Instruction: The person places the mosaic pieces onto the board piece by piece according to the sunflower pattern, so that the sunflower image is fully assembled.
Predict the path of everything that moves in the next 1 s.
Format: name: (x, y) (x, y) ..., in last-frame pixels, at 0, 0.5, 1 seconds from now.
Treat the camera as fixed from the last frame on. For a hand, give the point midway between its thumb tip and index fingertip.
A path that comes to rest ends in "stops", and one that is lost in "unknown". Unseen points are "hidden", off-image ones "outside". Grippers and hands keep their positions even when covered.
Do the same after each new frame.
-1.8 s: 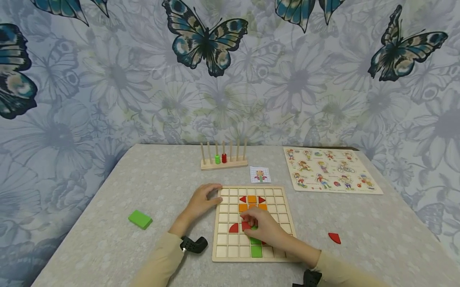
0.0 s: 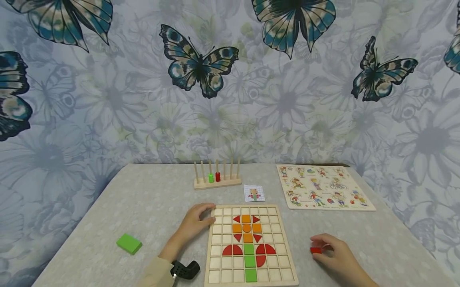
red quarter-circle mosaic piece: (316, 250) (245, 257) (234, 261)
right hand: (302, 246) (234, 256) (223, 264)

